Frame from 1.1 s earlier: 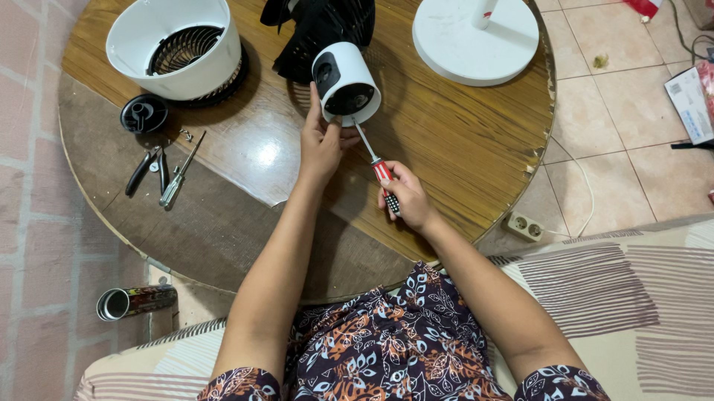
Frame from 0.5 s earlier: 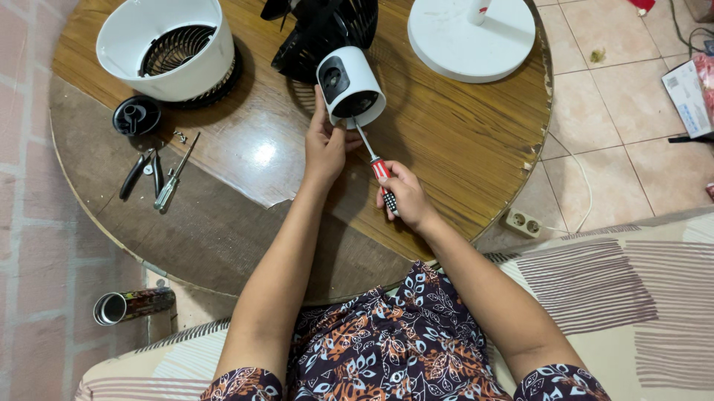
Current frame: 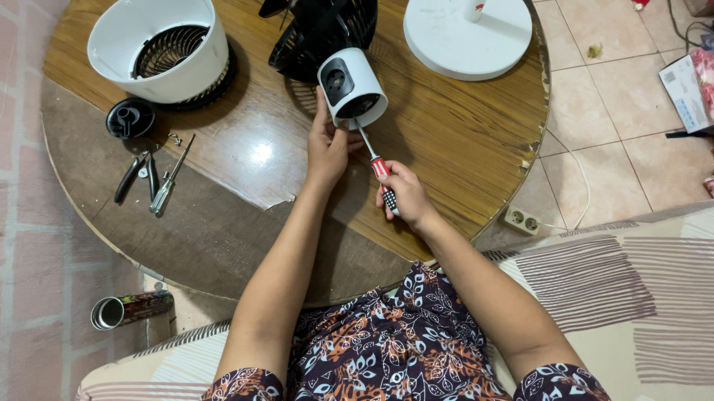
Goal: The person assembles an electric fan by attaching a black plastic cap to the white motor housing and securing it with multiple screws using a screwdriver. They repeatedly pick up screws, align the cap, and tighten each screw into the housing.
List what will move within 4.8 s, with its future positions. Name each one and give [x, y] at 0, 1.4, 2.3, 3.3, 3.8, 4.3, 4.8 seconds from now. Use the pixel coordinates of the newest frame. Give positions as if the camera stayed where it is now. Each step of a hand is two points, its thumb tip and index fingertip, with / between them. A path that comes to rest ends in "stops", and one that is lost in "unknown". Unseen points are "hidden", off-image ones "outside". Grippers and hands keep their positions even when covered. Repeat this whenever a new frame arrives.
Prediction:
left hand: [345, 119]/[318, 87] [345, 126]/[334, 104] stops
right hand: [384, 174]/[375, 171] [382, 164]/[379, 163] [387, 159]/[375, 166] [379, 182]/[394, 145] [392, 165]/[382, 165] [381, 172]/[387, 165] [380, 176]/[388, 164]

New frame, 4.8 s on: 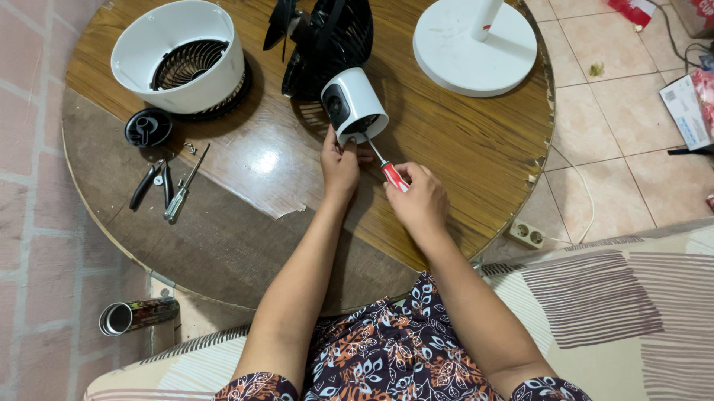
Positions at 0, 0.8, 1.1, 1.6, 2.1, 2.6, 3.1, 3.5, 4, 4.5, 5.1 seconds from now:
fan head with white motor housing, black grille and blades: [337, 67] [337, 68] [339, 67] [338, 67] [347, 67] [349, 70] [348, 70] [348, 77] [341, 88] [338, 118] [335, 143]
red-handled screwdriver: [390, 172] [388, 173] [388, 171] [386, 171] [383, 171] [381, 177] [400, 184] [450, 156] [439, 147] [432, 152] [420, 160]
left hand: [353, 137]/[344, 115] [353, 138]/[342, 115] [355, 136]/[344, 113] [356, 132]/[350, 115] [357, 132]/[352, 112] [356, 132]/[355, 113] [356, 133]/[353, 111] [334, 149]/[335, 120] [313, 165]/[314, 134] [278, 191]/[298, 154] [250, 214]/[281, 181]
right hand: [389, 184]/[397, 172] [387, 184]/[397, 173] [397, 172]/[382, 173] [378, 181]/[390, 157] [379, 178]/[383, 160] [385, 173]/[376, 168] [398, 190]/[391, 176] [452, 166]/[453, 146] [431, 157]/[442, 136] [374, 145]/[368, 125] [369, 189]/[361, 179]

